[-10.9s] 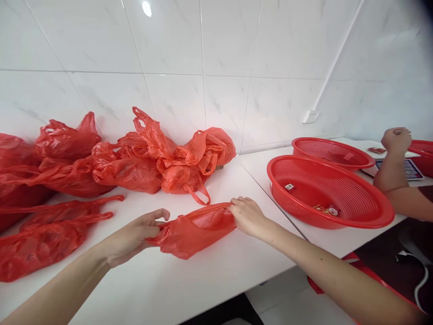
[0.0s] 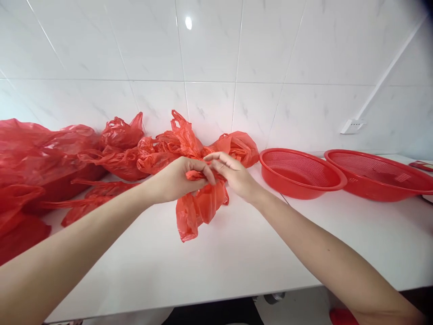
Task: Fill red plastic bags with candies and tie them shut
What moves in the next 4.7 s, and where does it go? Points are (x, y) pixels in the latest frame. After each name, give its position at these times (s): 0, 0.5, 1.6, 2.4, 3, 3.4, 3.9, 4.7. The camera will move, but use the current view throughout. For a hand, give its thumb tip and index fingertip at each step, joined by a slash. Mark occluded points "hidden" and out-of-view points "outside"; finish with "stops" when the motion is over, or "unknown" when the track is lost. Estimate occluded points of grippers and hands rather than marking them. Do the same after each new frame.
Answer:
red plastic bag: (200, 203) (197, 224) (195, 229) (197, 222) (202, 223) (203, 223) (200, 217) (197, 211)
left hand: (206, 182)/(210, 185) (195, 184)/(209, 171) (193, 197)/(190, 211) (187, 201)/(193, 203) (201, 210)/(207, 205) (203, 208)/(208, 208) (177, 203)/(175, 213) (187, 210)/(192, 210)
right hand: (213, 160)/(206, 162) (213, 184)/(199, 164) (213, 210)/(212, 207) (216, 200)/(217, 203) (213, 207)/(215, 208) (214, 208)/(216, 210) (233, 188)/(235, 203) (237, 189)/(236, 195)

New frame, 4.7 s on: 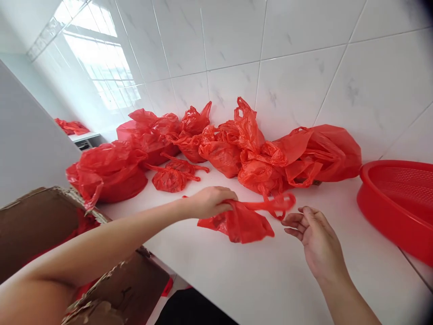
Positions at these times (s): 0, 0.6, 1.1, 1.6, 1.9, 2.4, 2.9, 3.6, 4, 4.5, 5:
red plastic bag: (238, 222) (186, 191) (156, 173) (155, 173) (155, 173) (155, 173) (155, 173) (155, 173) (155, 173) (167, 176) (173, 177)
small tied red bag: (169, 180) (169, 180) (169, 180) (169, 180) (169, 180) (169, 180) (169, 180) (168, 176) (168, 170) (168, 161) (168, 161)
small tied red bag: (181, 167) (181, 167) (181, 167) (181, 167) (184, 160) (177, 161) (177, 160) (177, 158) (177, 158) (177, 158) hidden
right hand: (303, 207)/(299, 213) (277, 213)/(279, 216) (267, 216)/(270, 220) (268, 217)/(270, 222) (269, 217)/(269, 222) (269, 219)/(269, 223) stops

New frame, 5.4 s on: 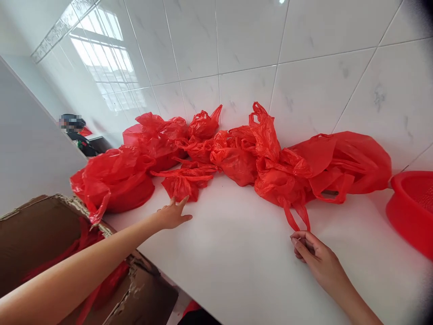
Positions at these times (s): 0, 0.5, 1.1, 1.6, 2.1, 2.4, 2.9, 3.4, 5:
red plastic bag with loop handles: (279, 188) (279, 188) (279, 188) (279, 188) (279, 188) (279, 188) (284, 194) (325, 246) hidden
crumpled orange-red plastic bag: hidden hidden hidden (299, 163) (294, 163) (302, 150) (298, 162) (333, 179) (285, 174)
small crumpled red bag: hidden hidden hidden hidden hidden hidden hidden (287, 206) (326, 240)
left hand: (193, 215)/(188, 195) (157, 149)/(148, 131) (287, 292)/(304, 290) (290, 202)/(293, 200) (277, 204)/(280, 197) (273, 201)/(278, 193) (277, 203)/(261, 179) (288, 215)/(266, 179) (265, 189)/(267, 183)
right hand: (294, 240)/(293, 242) (293, 240)/(292, 243) outside (385, 280)/(367, 271) (323, 179)/(311, 181) (320, 169)/(306, 148) (300, 186)/(297, 185) outside unknown

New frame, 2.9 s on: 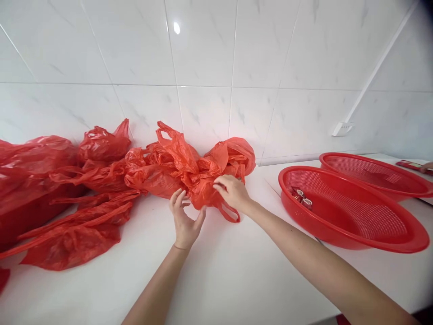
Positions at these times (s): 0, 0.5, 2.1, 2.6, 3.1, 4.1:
red plastic bag with loop handles: (210, 195) (237, 224) hidden (254, 245) (253, 247) (257, 257)
crumpled orange-red plastic bag: (210, 168) (226, 177) (206, 178) (215, 181) stops
small crumpled red bag: hidden (206, 208) (218, 228) stops
left hand: (204, 206)/(185, 191) (215, 212)/(190, 190) (195, 197)/(195, 191) (209, 203)/(213, 196) (236, 222)/(223, 228) (237, 239)/(227, 240)
right hand: (215, 186)/(214, 186) (262, 154)/(258, 157) unknown

